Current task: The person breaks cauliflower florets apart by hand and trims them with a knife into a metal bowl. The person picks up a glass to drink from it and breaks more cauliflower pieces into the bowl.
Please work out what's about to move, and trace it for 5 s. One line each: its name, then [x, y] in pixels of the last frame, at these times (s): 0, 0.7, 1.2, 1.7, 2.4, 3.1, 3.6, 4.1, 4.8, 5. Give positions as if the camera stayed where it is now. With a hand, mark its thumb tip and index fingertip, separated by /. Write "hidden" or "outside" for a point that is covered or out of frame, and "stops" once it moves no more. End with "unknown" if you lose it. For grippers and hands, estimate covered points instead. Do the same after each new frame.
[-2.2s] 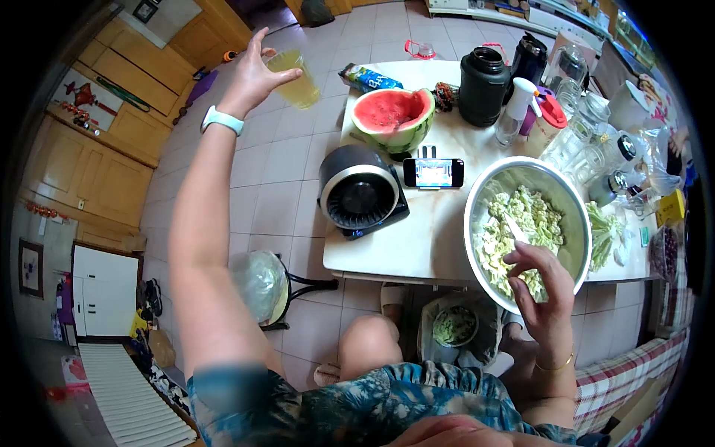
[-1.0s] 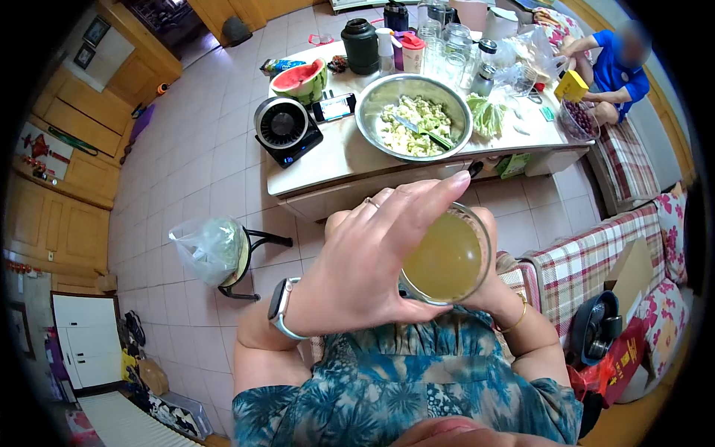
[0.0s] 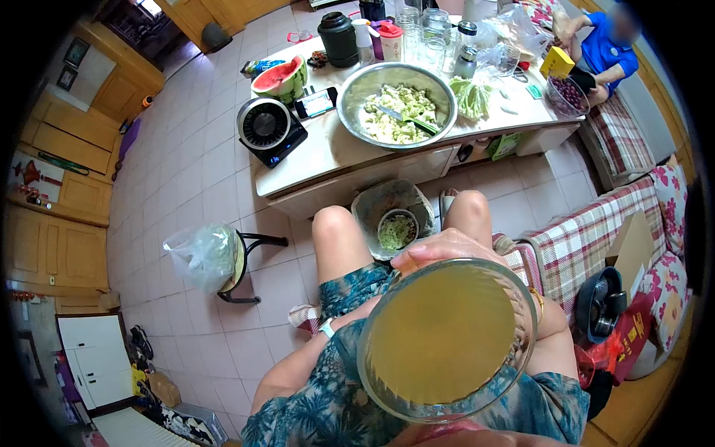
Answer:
ribbed drinking glass of yellow drink: [447, 339] [445, 347] [451, 343] [459, 337] [435, 303] [372, 198] [352, 132] [334, 55] [336, 59] [337, 63]
right hand: [424, 319]/[414, 250] [423, 328]/[416, 244] [425, 318]/[422, 238] [429, 303]/[434, 225] [416, 301]/[411, 227] [403, 228]/[392, 156] [354, 157]/[353, 83] [326, 64]/[337, 23] [327, 63]/[338, 39] [327, 68]/[338, 45]

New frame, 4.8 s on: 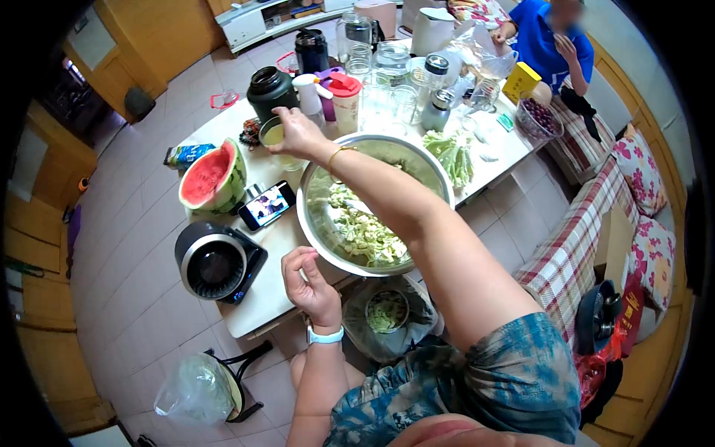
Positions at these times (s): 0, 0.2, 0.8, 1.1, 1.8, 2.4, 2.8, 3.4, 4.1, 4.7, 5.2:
large cauliflower chunk with green stalks: [450, 155] [450, 155] [450, 155] [450, 155] [450, 155] [450, 155] [446, 151] [450, 160] [457, 174] [465, 166] [465, 166]
small cauliflower branch with white florets: hidden hidden hidden hidden hidden hidden hidden hidden hidden [483, 142] [346, 203]
left hand: [308, 255]/[315, 259] [308, 258]/[318, 262] [304, 258]/[318, 263] [303, 256]/[317, 260] [314, 236]/[320, 232] [309, 230]/[313, 225] [312, 230]/[317, 226] [470, 167]/[475, 142] [464, 157]/[469, 149] [446, 152]/[432, 137] [357, 218]/[359, 214]
right hand: [270, 151]/[278, 110] [271, 156]/[278, 118] [271, 158]/[279, 118] [283, 166]/[284, 128] [413, 184]/[414, 160] [474, 155]/[473, 160] [443, 158]/[456, 162] [467, 162]/[469, 163] [474, 155]/[471, 167] [480, 144]/[478, 147] [392, 231]/[377, 224]

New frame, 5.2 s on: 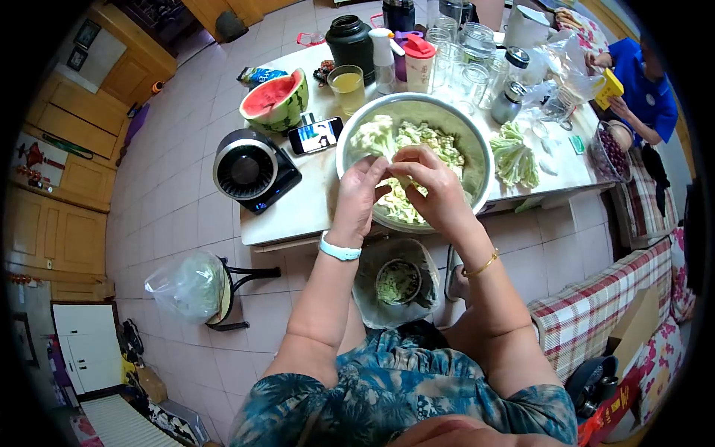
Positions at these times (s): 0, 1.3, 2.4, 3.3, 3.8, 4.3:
small cauliflower branch with white florets: [375, 140] [405, 146] [405, 148] [407, 154] [398, 155] [354, 152]
left hand: [382, 158]/[388, 157] [412, 170]/[416, 160] [407, 165]/[414, 162] [416, 179]/[418, 165] [390, 161]/[403, 165] [360, 154]/[379, 155]
right hand: [411, 181]/[395, 166] [417, 158]/[419, 164] [411, 165]/[419, 163] [417, 172]/[420, 164] [408, 178]/[416, 168] [419, 157]/[417, 156]

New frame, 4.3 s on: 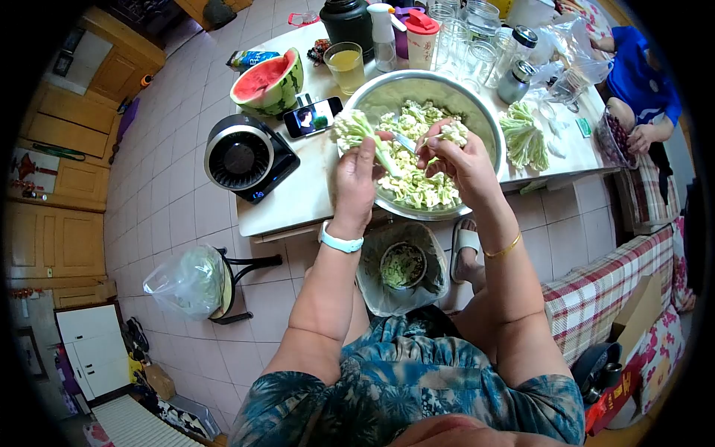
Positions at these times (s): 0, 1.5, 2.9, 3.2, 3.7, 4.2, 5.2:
small cauliflower branch with white florets: [359, 134] [406, 129] [405, 134] [390, 136] [349, 129] [386, 132] [385, 133]
left hand: [365, 137]/[385, 137] [410, 160]/[401, 141] [418, 161]/[418, 154] [404, 149]/[411, 143] [353, 141]/[359, 125] [397, 154]/[373, 138] [387, 150]/[390, 139]
right hand: [432, 139]/[428, 139] [409, 150]/[420, 145] [413, 149]/[425, 154] [428, 129]/[427, 138] [390, 195]/[405, 192] [391, 151]/[399, 145] [409, 140]/[403, 143]

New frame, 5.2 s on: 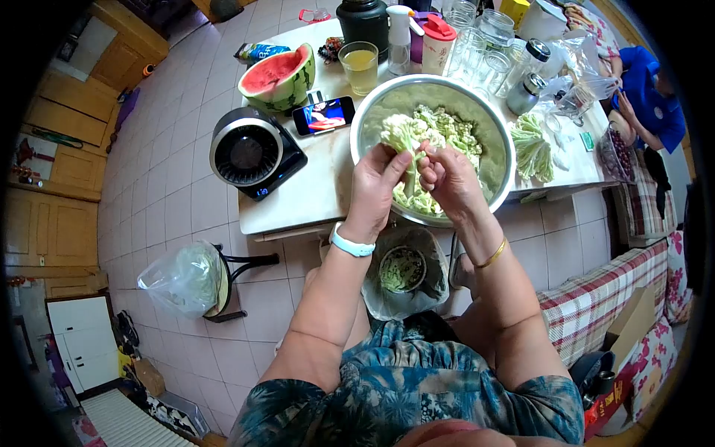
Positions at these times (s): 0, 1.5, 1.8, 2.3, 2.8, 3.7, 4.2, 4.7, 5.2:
small cauliflower branch with white florets: [404, 136] [392, 143] [391, 144] [414, 156] [446, 184] [463, 181] [419, 158] [404, 141] [430, 142]
left hand: [407, 154]/[409, 143] [410, 156]/[398, 137] [408, 157]/[400, 145] [422, 177]/[419, 137] [447, 191]/[453, 168] [469, 195]/[463, 178] [402, 140]/[422, 139] [411, 152]/[407, 128] [434, 165]/[415, 128]
right hand: [428, 145]/[421, 149] [414, 166]/[413, 150] [412, 169]/[418, 158] [444, 165]/[452, 158] [453, 191]/[467, 179] [465, 169]/[459, 191] [484, 167]/[466, 166] [416, 262]/[411, 248] [444, 151]/[446, 144]

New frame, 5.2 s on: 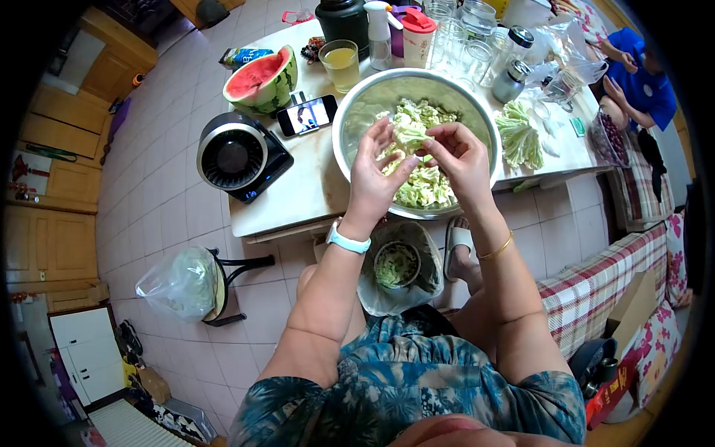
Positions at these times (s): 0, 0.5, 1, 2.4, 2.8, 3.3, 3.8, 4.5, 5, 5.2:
small cauliflower branch with white florets: [409, 135] [408, 138] [405, 136] [406, 132] [395, 139] [388, 135] [414, 147] [396, 155] [404, 151] [407, 149]
left hand: [415, 157]/[394, 121] [417, 154]/[400, 123] [406, 143]/[397, 124] [402, 145]/[393, 128] [402, 145]/[391, 126] [399, 148]/[384, 126] [415, 161]/[407, 137] [411, 157]/[406, 146] [427, 161]/[417, 127] [409, 154]/[407, 139]
right hand: [424, 143]/[426, 136] [418, 152]/[424, 146] [414, 148]/[421, 153] [422, 149]/[421, 139] [433, 135]/[428, 134] [426, 188]/[435, 179] [414, 158]/[416, 148] [455, 122]/[448, 123] [427, 164]/[426, 138] [428, 163]/[427, 143]

